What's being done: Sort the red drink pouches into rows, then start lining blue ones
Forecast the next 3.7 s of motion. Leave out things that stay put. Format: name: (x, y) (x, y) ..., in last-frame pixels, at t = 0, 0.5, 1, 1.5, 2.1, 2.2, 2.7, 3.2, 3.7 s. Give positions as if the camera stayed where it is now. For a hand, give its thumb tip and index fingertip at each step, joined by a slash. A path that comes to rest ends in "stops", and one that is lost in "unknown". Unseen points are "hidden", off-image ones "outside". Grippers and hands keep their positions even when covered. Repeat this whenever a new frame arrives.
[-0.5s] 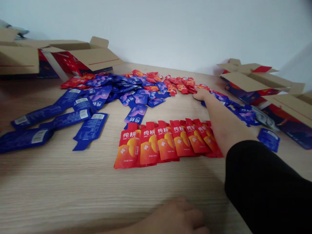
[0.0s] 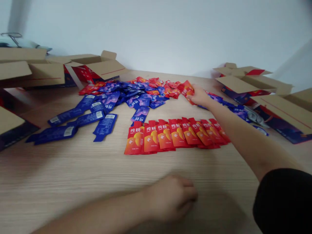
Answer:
red drink pouch: (188, 90) (218, 203) (212, 191) (254, 150) (221, 129) (222, 130) (221, 128) (226, 130) (226, 130)
red drink pouch: (191, 95) (238, 227) (223, 206) (222, 201) (222, 201) (222, 201) (222, 201) (222, 201) (173, 196)
left hand: (190, 205)/(191, 207) (178, 186)/(185, 193) (196, 180)/(203, 190) (218, 138)/(221, 131) (217, 138)/(216, 131) (217, 138)/(216, 131) (217, 139)/(217, 130) (221, 158)/(222, 154) outside/(169, 212)
right hand: (187, 98)/(187, 89) (224, 210)/(201, 175) (232, 225)/(216, 198) (260, 159)/(252, 147) (222, 133)/(214, 124) (224, 135)/(217, 123) (223, 133)/(213, 127) (243, 161)/(231, 150) (175, 200)/(162, 191)

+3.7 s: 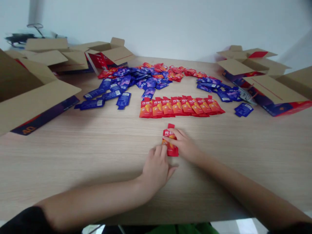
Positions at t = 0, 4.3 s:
right hand: (171, 142)/(163, 138) (208, 148)/(205, 151)

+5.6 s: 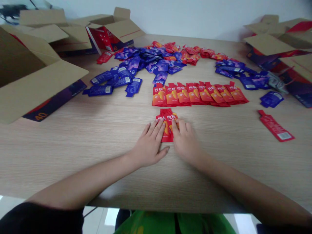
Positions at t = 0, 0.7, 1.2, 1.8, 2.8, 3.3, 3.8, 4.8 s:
red drink pouch: (276, 127) (276, 127) (269, 120) (279, 130) (186, 130) (179, 127) (182, 123) (177, 121)
left hand: (169, 149)/(166, 125) (171, 144)/(166, 122) (180, 153)/(180, 134) (181, 152)/(180, 134) (182, 154)/(177, 129) (180, 154)/(176, 129) (180, 154)/(176, 130) (182, 146)/(185, 131)
right hand: (176, 134)/(172, 121) (178, 141)/(166, 130) (264, 123)/(270, 119) (286, 132)/(283, 122) (193, 137)/(182, 130) (186, 142)/(178, 121) (187, 135)/(178, 123) (202, 85)/(193, 84)

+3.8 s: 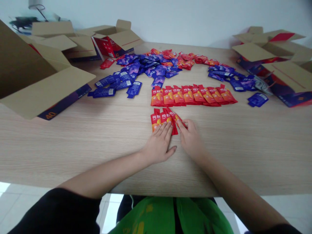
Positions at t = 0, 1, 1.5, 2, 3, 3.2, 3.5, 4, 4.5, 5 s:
red drink pouch: hidden hidden hidden hidden (204, 132) (204, 132) (192, 120) (182, 122) (180, 119) (180, 117)
left hand: (176, 148)/(172, 127) (177, 141)/(180, 128) (174, 138)/(182, 132) (178, 147)/(182, 131) (178, 143)/(183, 131) (178, 143)/(183, 131) (179, 143)/(179, 127) (179, 144)/(178, 128) (175, 143)/(179, 125) (181, 141)/(186, 128)
right hand: (181, 131)/(174, 120) (194, 87)/(187, 87) unknown

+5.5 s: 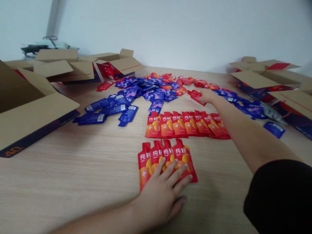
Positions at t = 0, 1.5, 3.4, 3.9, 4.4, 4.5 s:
red drink pouch: (196, 97) (195, 159) stops
red drink pouch: (105, 86) (105, 86) hidden (92, 82) (264, 182) (260, 195)
left hand: (186, 201)/(192, 177) (202, 208)/(201, 173) unknown
right hand: (195, 96)/(199, 96) (216, 155)/(202, 153) unknown

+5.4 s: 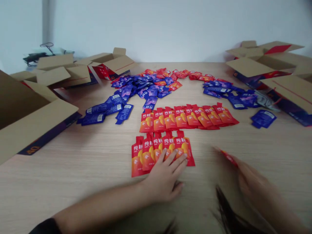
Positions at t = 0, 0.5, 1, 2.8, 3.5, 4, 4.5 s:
red drink pouch: (230, 159) (196, 143) (195, 150) (192, 149) stops
red drink pouch: hidden hidden hidden (187, 91) (191, 92) (219, 150) (202, 151)
left hand: (185, 185)/(188, 162) (186, 184)/(187, 162) (187, 182)/(187, 161) (194, 173)/(199, 166) (198, 185)/(200, 163) stops
right hand: (237, 170)/(228, 156) (197, 151)/(191, 138) (200, 158)/(187, 146) (186, 93)/(184, 88) (192, 95)/(190, 93) (239, 160)/(222, 148) (206, 168)/(197, 155)

